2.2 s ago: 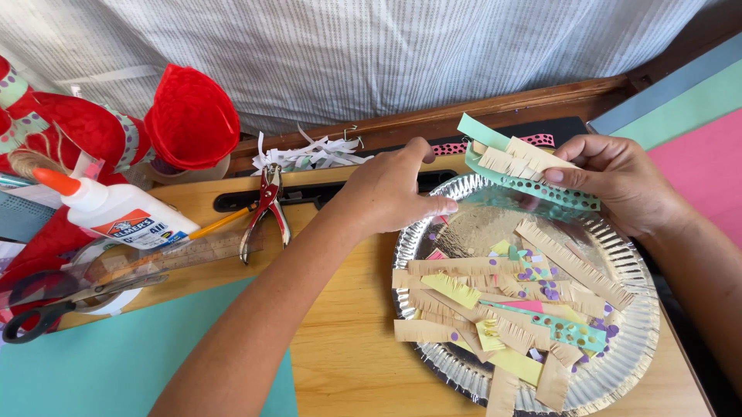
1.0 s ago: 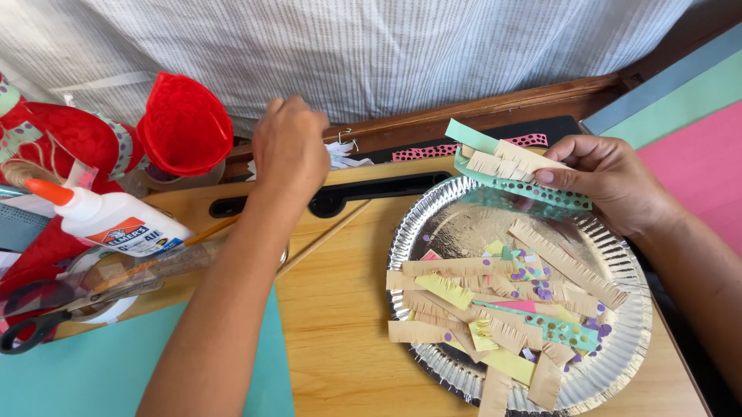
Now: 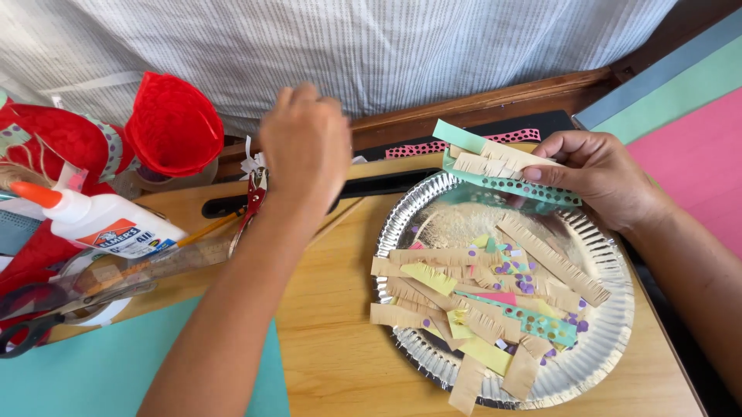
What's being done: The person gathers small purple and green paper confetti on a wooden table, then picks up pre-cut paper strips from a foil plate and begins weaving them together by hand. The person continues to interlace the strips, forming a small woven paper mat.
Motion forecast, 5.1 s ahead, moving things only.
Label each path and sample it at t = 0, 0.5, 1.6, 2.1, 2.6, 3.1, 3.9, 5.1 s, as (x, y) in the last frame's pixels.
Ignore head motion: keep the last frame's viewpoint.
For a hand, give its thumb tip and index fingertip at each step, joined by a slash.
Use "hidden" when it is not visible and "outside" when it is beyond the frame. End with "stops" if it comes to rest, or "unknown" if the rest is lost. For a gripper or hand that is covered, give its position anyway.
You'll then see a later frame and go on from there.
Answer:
bundle of green and tan paper strips: (506, 170) (501, 169) (495, 195) (502, 180) (495, 185) (515, 196) (472, 181) (472, 181)
long tan fringed strip: (553, 259) (553, 259) (553, 259) (553, 259) (553, 259) (553, 259) (584, 215) (498, 167)
tan fringed strip: (444, 257) (456, 255) (478, 184) (478, 164) (481, 176) (503, 182) hidden (473, 186)
left hand: (344, 113)/(329, 139) (418, 257)/(420, 254) (428, 175)/(448, 178) (439, 184)/(452, 165) (424, 183)/(428, 170) (470, 207)/(488, 195) (501, 198)/(499, 203) (418, 246)/(424, 256)
right hand: (526, 173)/(531, 171) (530, 178)/(534, 171) (501, 183)/(486, 165) (512, 163)/(504, 152) (509, 173)/(507, 168) (529, 168)/(522, 156) (553, 177)/(531, 146) (507, 222)/(491, 215)

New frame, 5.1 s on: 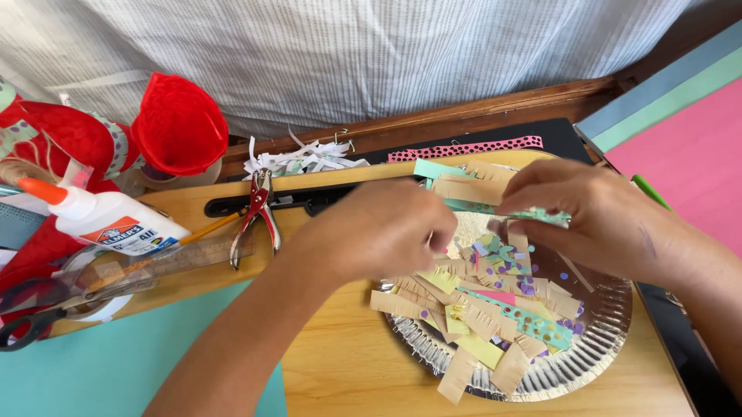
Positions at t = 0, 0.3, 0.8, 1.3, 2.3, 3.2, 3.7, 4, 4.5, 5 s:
yellow fringed strip: (441, 279) (445, 262) (452, 234) (490, 195) (478, 182) stops
tan fringed strip: hidden hidden hidden hidden (457, 298) (498, 200) (481, 198) stops
left hand: (422, 251)/(428, 262) (405, 262)/(412, 270) (432, 251)/(421, 247) (468, 158)/(459, 184) (421, 281)/(434, 282) (474, 189)/(478, 189) (457, 168)/(471, 165) (429, 282)/(449, 279) (432, 296)/(434, 291) (430, 176)/(436, 154)
right hand: (512, 230)/(496, 223) (503, 260)/(474, 254) (490, 260)/(481, 264) (527, 181)/(525, 166) (513, 273)/(491, 274) (523, 200)/(508, 183) (549, 169)/(541, 149) (531, 235)/(512, 214) (496, 297)/(488, 294) (531, 178)/(526, 175)

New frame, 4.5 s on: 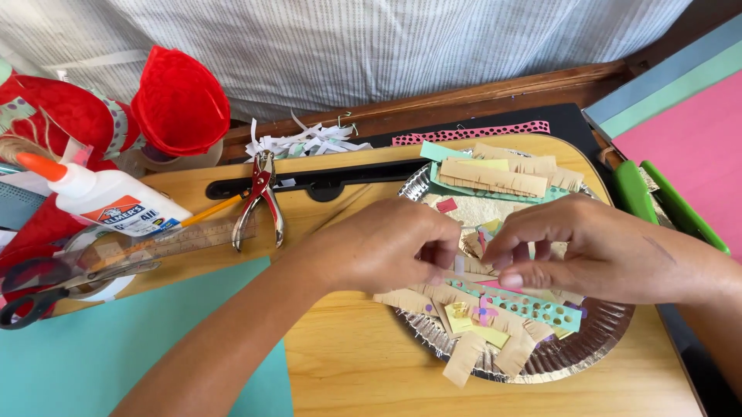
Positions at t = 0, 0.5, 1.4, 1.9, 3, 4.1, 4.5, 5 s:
left hand: (436, 279)/(438, 274) (436, 157)/(443, 133) (440, 267)/(459, 254) (441, 264)/(452, 271) (466, 212)/(468, 222) (380, 120)/(381, 129) (294, 131)/(316, 134) (466, 226)/(471, 228)
right hand: (501, 280)/(492, 277) (539, 162)/(533, 159) (539, 169)/(530, 154) (519, 211)/(501, 203) (515, 240)/(501, 234) (516, 239)/(510, 235) (522, 230)/(508, 226) (562, 216)/(530, 206)

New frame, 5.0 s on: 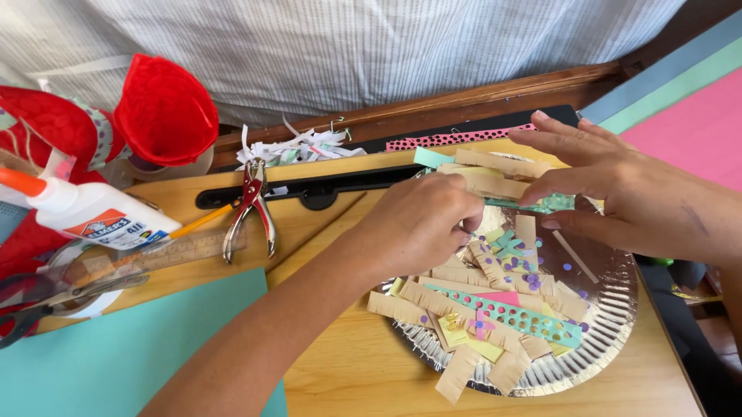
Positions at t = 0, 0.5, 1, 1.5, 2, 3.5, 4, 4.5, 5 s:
left hand: (459, 234)/(463, 236) (444, 218)/(461, 228) (450, 220)/(464, 230) (268, 142)/(288, 147) (395, 147)/(416, 153) (520, 255)/(529, 253) (511, 252)/(533, 273) (511, 230)/(526, 250) (300, 129)/(310, 134)
right hand: (555, 222)/(523, 213) (549, 227)/(518, 218) (530, 234)/(507, 222) (537, 230)/(505, 214) (561, 228)/(525, 239) (576, 221)/(549, 210) (611, 209)/(582, 177) (609, 211)/(579, 179) (575, 225)/(535, 198)

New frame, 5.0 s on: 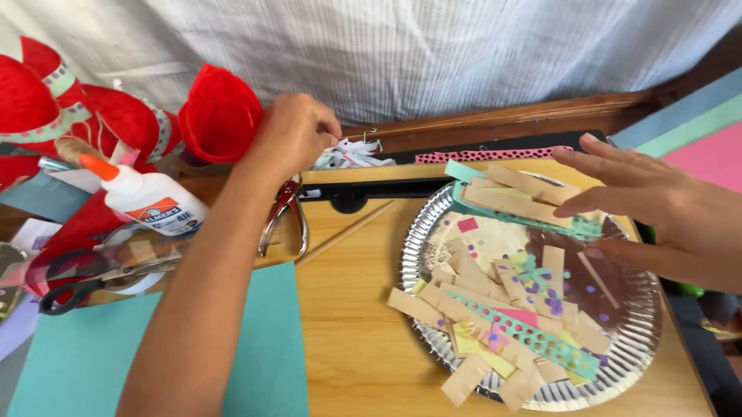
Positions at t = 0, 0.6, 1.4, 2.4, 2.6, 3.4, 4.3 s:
tan fringed strip: hidden hidden (477, 291) (492, 231) (510, 200) (516, 194) hidden
left hand: (333, 137)/(342, 142) (432, 293)/(428, 283) (448, 292)/(451, 301) (461, 240)/(470, 206) (441, 243)/(447, 230) (428, 290)/(435, 300) (462, 296)/(466, 290)
right hand: (596, 248)/(556, 218) (547, 311)/(495, 256) (518, 328)/(502, 319) (541, 240)/(532, 237) (542, 196)/(535, 193) (502, 326)/(497, 325) (538, 241)/(523, 228)

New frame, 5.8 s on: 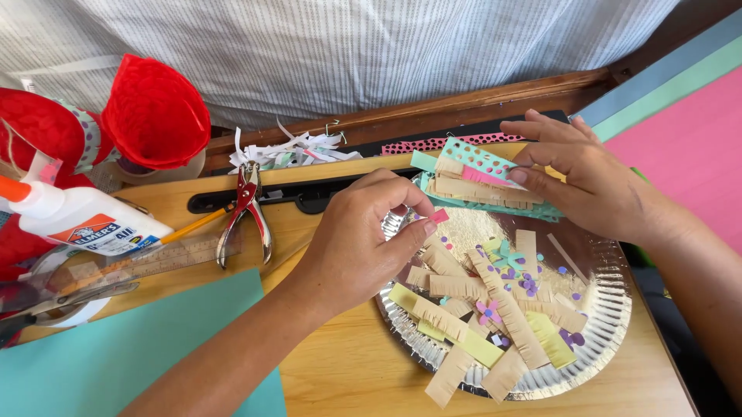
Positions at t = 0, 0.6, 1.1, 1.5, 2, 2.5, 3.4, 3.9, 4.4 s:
green hole-punched strip: (489, 164) (481, 177) (500, 175) (513, 169) (507, 173) (465, 174) stops
pink paper piece: (482, 177) (475, 186) (475, 186) (494, 182) (468, 209) (425, 208) (421, 218) hidden hidden
left hand: (427, 225)/(431, 222) (423, 238)/(433, 226) (429, 185)/(440, 177) (473, 182)/(469, 183) (445, 163)/(435, 185) (380, 194)/(384, 223) (401, 205)/(387, 219) (396, 215)/(395, 232) (446, 298)/(428, 271)
right hand: (518, 174)/(511, 191) (516, 184)/(499, 166) (514, 196)/(518, 182) (520, 186)/(522, 175) (525, 188)/(527, 177) (500, 226)/(480, 207) (479, 268)/(445, 233) (492, 303)/(445, 254) (537, 301)/(500, 257)

